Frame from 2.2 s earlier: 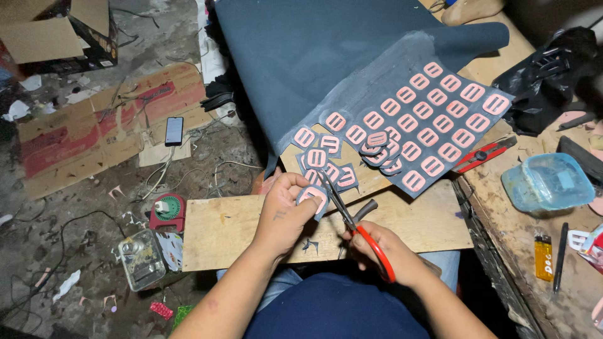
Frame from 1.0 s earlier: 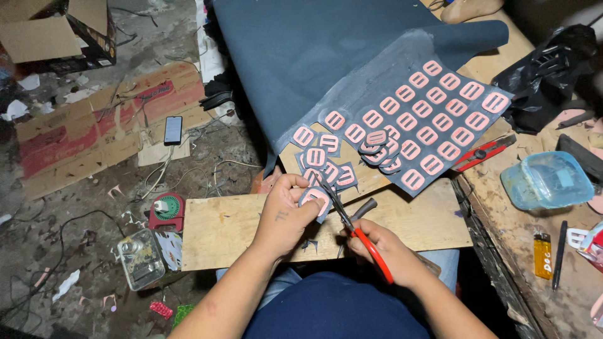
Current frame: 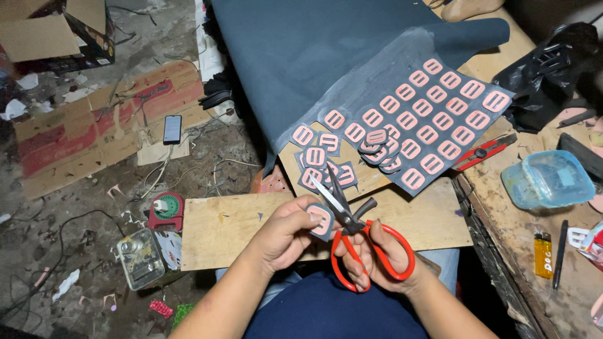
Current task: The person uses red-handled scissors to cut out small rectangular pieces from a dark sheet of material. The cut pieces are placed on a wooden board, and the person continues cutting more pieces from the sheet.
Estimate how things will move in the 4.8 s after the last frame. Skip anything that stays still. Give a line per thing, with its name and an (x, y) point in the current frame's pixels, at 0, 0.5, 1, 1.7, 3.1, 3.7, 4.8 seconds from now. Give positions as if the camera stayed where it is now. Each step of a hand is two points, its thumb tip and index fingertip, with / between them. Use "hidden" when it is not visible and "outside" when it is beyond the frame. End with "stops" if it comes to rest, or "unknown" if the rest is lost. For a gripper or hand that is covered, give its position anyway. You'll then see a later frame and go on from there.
red-handled scissors: (351, 226) (344, 231) (343, 222) (349, 221) (365, 188) (346, 214) (347, 216)
pink buckle on dark backing: (319, 220) (266, 175) (310, 196) (311, 197) (380, 133) stops
pink buckle on dark backing: (312, 177) (312, 177) (312, 177) (312, 177) (328, 199) (316, 190) (315, 194)
left hand: (316, 216)/(325, 209) (261, 173)/(262, 166) (313, 196)/(307, 186) (314, 195)/(310, 186) (329, 203)/(323, 190) (316, 186)/(317, 177) (318, 193)/(315, 181)
right hand: (381, 219)/(339, 254) (361, 234)/(334, 249) (339, 234)/(332, 233) (353, 233)/(347, 237) (351, 210)/(354, 197) (346, 226)/(338, 223) (347, 229)/(337, 227)

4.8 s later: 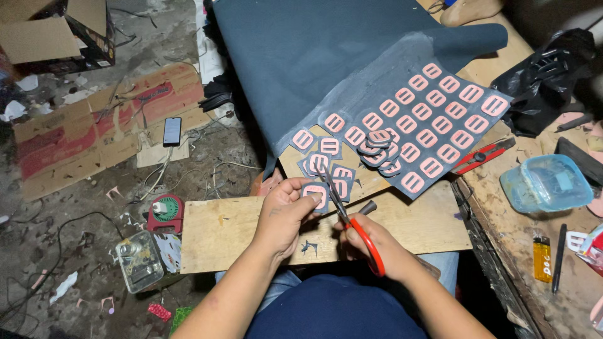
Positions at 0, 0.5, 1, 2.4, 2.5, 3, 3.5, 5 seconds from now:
pink buckle on dark backing: (315, 197) (320, 200) (311, 198) (314, 199) (314, 199) (319, 199) (315, 200) (376, 147)
pink buckle on dark backing: (339, 188) (339, 188) (339, 188) (339, 188) (339, 188) (339, 188) (339, 188) (321, 192)
left hand: (318, 196)/(315, 184) (321, 198)/(318, 188) (315, 198)/(314, 185) (313, 197)/(310, 189) (314, 196)/(308, 186) (317, 197)/(311, 187) (314, 198)/(310, 185) (324, 188)/(331, 190)
right hand: (347, 232)/(337, 230) (346, 230)/(337, 229) (356, 226)/(354, 233) (353, 229)/(351, 237) (355, 226)/(351, 233) (343, 232)/(336, 228) (353, 232)/(350, 238) (346, 228)/(337, 223)

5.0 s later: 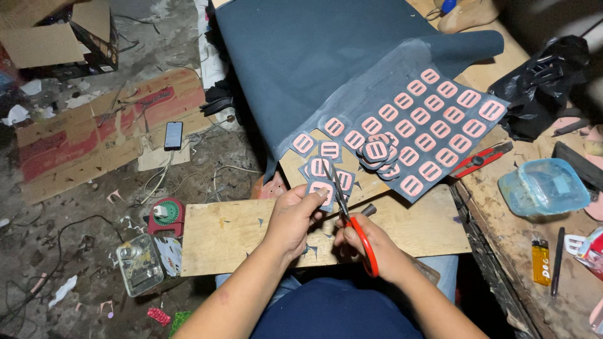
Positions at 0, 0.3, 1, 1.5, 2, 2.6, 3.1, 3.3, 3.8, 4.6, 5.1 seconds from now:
red-handled scissors: (347, 218) (348, 217) (357, 219) (347, 221) (352, 227) (351, 224) (352, 226) (354, 227) (350, 226) (359, 229) (420, 152)
pink buckle on dark backing: (320, 195) (324, 197) (317, 197) (321, 201) (317, 202) (318, 201) (318, 205) (316, 203) (321, 208) (317, 212) (377, 161)
left hand: (323, 192)/(331, 193) (325, 194)/(333, 195) (321, 198)/(320, 189) (327, 202)/(332, 199) (321, 205)/(328, 203) (323, 204)/(329, 196) (322, 207)/(328, 204) (319, 205)/(325, 203) (322, 211)/(330, 200) (318, 215)/(327, 209) (337, 200)/(336, 188)
right hand: (346, 231)/(337, 227) (347, 231)/(338, 225) (357, 231)/(353, 234) (346, 236)/(338, 230) (353, 238)/(348, 241) (352, 239)/(344, 236) (354, 238)/(347, 241) (356, 239)/(352, 243) (350, 242)/(346, 236) (359, 247)/(365, 249) (391, 167)/(393, 163)

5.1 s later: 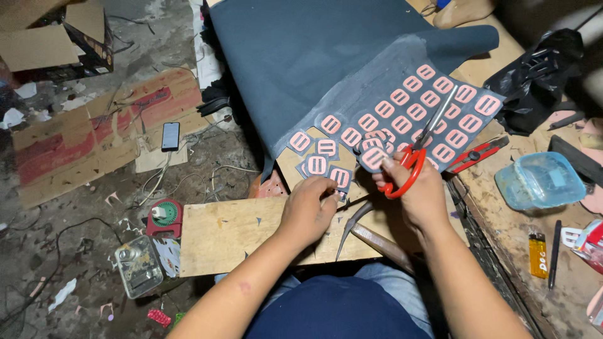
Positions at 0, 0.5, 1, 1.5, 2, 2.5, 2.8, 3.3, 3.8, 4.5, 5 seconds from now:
red-handled scissors: (417, 148) (384, 182) (347, 219) (349, 214) (356, 220) (377, 194) (354, 217) (346, 219) (353, 219) (348, 223) (353, 220)
pink buckle on dark backing: (339, 177) (335, 183) (320, 192) (323, 198) (316, 202) (330, 224) (319, 202) (321, 203) (314, 202) (321, 204) (315, 201)
left hand: (335, 197)/(334, 186) (330, 189)/(336, 178) (321, 188)/(329, 186) (325, 194)/(334, 196) (322, 200)/(328, 201) (339, 225)/(339, 217) (320, 197)/(320, 191) (321, 198)/(317, 191) (317, 199)/(315, 189) (324, 201)/(320, 191) (320, 199)/(315, 189)
right hand: (389, 164)/(390, 160) (369, 204)/(371, 196) (345, 233)/(339, 226) (349, 230)/(340, 226) (355, 237)/(356, 238) (359, 223)/(364, 206) (351, 232)/(344, 225) (347, 234)/(338, 231) (355, 233)/(351, 236) (351, 235)/(340, 236) (354, 233)/(350, 237)

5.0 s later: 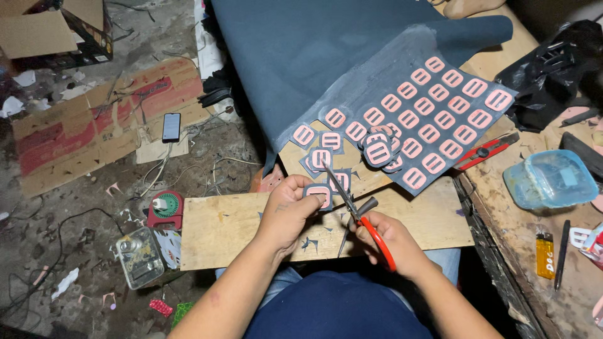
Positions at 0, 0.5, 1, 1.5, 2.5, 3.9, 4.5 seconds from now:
red-handled scissors: (356, 216) (349, 216) (354, 217) (377, 184) (363, 196) (354, 213) (351, 213)
pink buckle on dark backing: (318, 196) (323, 197) (320, 195) (349, 210) (385, 141) stops
pink buckle on dark backing: (321, 158) (321, 158) (321, 158) (321, 158) (316, 162) (320, 191) (319, 190)
left hand: (323, 194)/(318, 184) (326, 195)/(321, 188) (324, 193)/(320, 183) (346, 218)/(348, 198) (322, 162)/(315, 161) (327, 191)/(325, 183) (328, 193)/(332, 188)
right hand: (357, 228)/(353, 233) (349, 230)/(340, 227) (357, 229)/(351, 235) (359, 210)/(362, 197) (356, 213)/(355, 215) (355, 225)/(349, 228) (351, 228)/(342, 224)

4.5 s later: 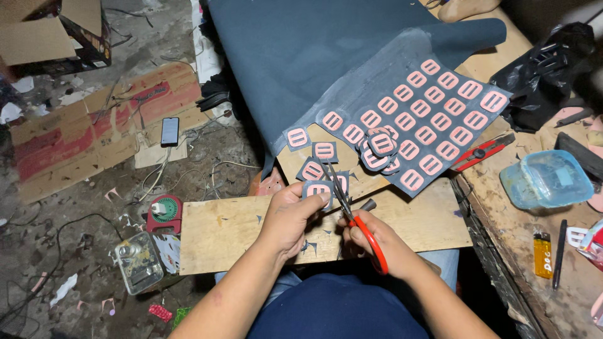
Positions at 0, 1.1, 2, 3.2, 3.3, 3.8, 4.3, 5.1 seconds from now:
red-handled scissors: (350, 216) (353, 216) (357, 219) (354, 222) (352, 222) (350, 220) (354, 222) (405, 170)
pink buckle on dark backing: (318, 193) (318, 193) (313, 195) (314, 194) (313, 193) (320, 201) (320, 204) (370, 189)
left hand: (326, 196)/(330, 191) (324, 199)/(333, 187) (316, 202)/(317, 189) (316, 196)/(320, 195) (317, 191)/(322, 192) (326, 202)/(333, 195) (325, 206)/(333, 199) (331, 211)/(326, 198)
right hand: (350, 231)/(341, 227) (353, 230)/(344, 224) (358, 233)/(356, 236) (355, 237)/(352, 239) (352, 236)/(348, 239) (351, 233)/(342, 233) (356, 236)/(350, 237) (383, 193)/(390, 181)

